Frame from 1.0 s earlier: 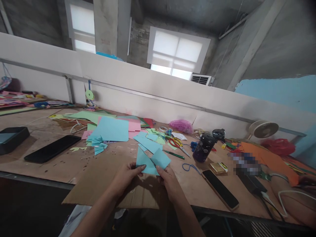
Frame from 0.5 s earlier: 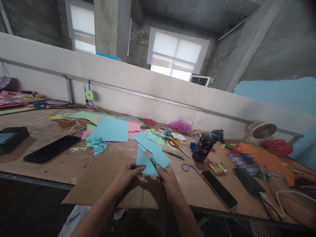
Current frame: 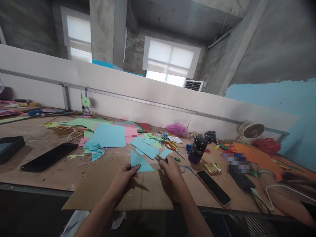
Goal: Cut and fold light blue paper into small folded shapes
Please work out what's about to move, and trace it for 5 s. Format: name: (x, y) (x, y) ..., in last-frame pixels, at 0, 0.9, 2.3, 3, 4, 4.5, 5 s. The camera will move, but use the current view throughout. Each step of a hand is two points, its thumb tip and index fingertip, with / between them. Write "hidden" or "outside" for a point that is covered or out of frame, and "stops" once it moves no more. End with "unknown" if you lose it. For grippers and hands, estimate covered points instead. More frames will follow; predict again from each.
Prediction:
light blue folded paper triangle: (140, 163) (151, 173) (154, 176) (149, 169) (152, 167) stops
small light blue paper square: (165, 153) (181, 164) stops
left hand: (141, 165)/(137, 172) (144, 165)/(144, 175) (151, 174)/(147, 180) (145, 170)/(143, 175) (150, 173)/(147, 181) (151, 177)/(150, 179) (150, 176)/(147, 181)
right hand: (164, 160)/(164, 157) (154, 175)/(153, 176) (156, 169)/(157, 175) (151, 178)/(152, 169) (155, 170)/(156, 173) (155, 170)/(157, 173) (154, 171)/(155, 170)

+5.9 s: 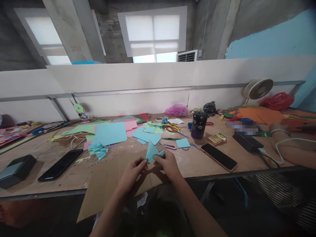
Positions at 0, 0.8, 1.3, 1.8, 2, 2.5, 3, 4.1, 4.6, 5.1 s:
light blue folded paper triangle: (153, 153) (149, 153) (149, 153) (149, 153) (150, 153) (152, 152) (150, 154) (148, 154) (152, 158) (154, 159)
right hand: (154, 156)/(156, 157) (154, 157)/(158, 158) (155, 156)/(160, 156) (153, 157)/(155, 150) (152, 156)/(155, 158) (155, 154)/(157, 157) (151, 158)/(153, 159) (152, 157)/(154, 160) (152, 157)/(155, 155) (154, 160)/(154, 157)

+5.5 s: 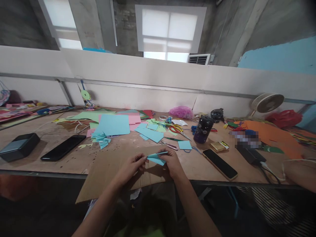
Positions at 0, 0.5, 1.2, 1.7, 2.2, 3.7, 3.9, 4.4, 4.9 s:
left hand: (148, 156)/(147, 163) (148, 156)/(147, 163) (149, 156)/(146, 164) (150, 156)/(145, 164) (150, 156)/(151, 162) (148, 157)/(147, 163) (149, 156)/(147, 162) (153, 157)/(151, 162) (155, 159)/(153, 163)
right hand: (158, 156)/(158, 153) (158, 157)/(157, 154) (158, 156)/(156, 150) (157, 153)/(158, 146) (155, 155)/(156, 147) (160, 150)/(163, 143) (160, 150)/(163, 143) (156, 153)/(159, 144) (152, 156)/(154, 156)

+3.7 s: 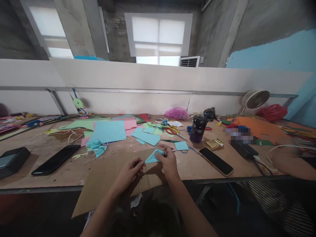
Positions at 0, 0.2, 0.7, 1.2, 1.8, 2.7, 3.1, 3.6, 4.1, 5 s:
light blue folded paper triangle: (154, 157) (154, 157) (153, 158) (153, 160) (149, 157) (151, 157) (152, 160) (149, 155) (151, 156) (142, 160)
left hand: (145, 161)/(144, 167) (146, 161)/(145, 167) (150, 161)/(149, 167) (152, 163)/(151, 167) (149, 159)/(146, 165) (150, 160)/(148, 166) (150, 162)/(147, 168) (148, 158)/(145, 165) (142, 153)/(144, 157) (144, 158)/(145, 158)
right hand: (156, 154)/(160, 146) (156, 154)/(159, 146) (153, 157)/(155, 147) (149, 160)/(152, 160) (150, 158)/(150, 159) (151, 157)/(152, 158) (153, 154)/(154, 156) (154, 154)/(153, 152) (153, 158)/(151, 157) (151, 163)/(145, 161)

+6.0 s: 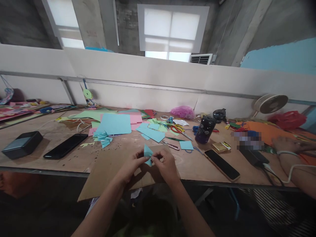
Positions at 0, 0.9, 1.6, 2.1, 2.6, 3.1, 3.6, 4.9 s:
light blue folded paper triangle: (148, 155) (147, 154) (145, 153) (146, 153) (147, 153) (148, 152) (150, 151) (155, 152)

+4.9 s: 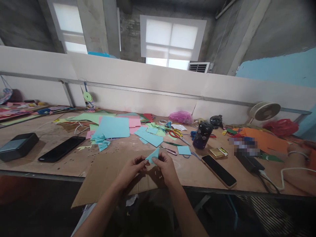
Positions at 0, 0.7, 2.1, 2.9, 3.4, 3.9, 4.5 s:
light blue folded paper triangle: (153, 156) (153, 158) (153, 159) (153, 159) (152, 159) (151, 162) (152, 163)

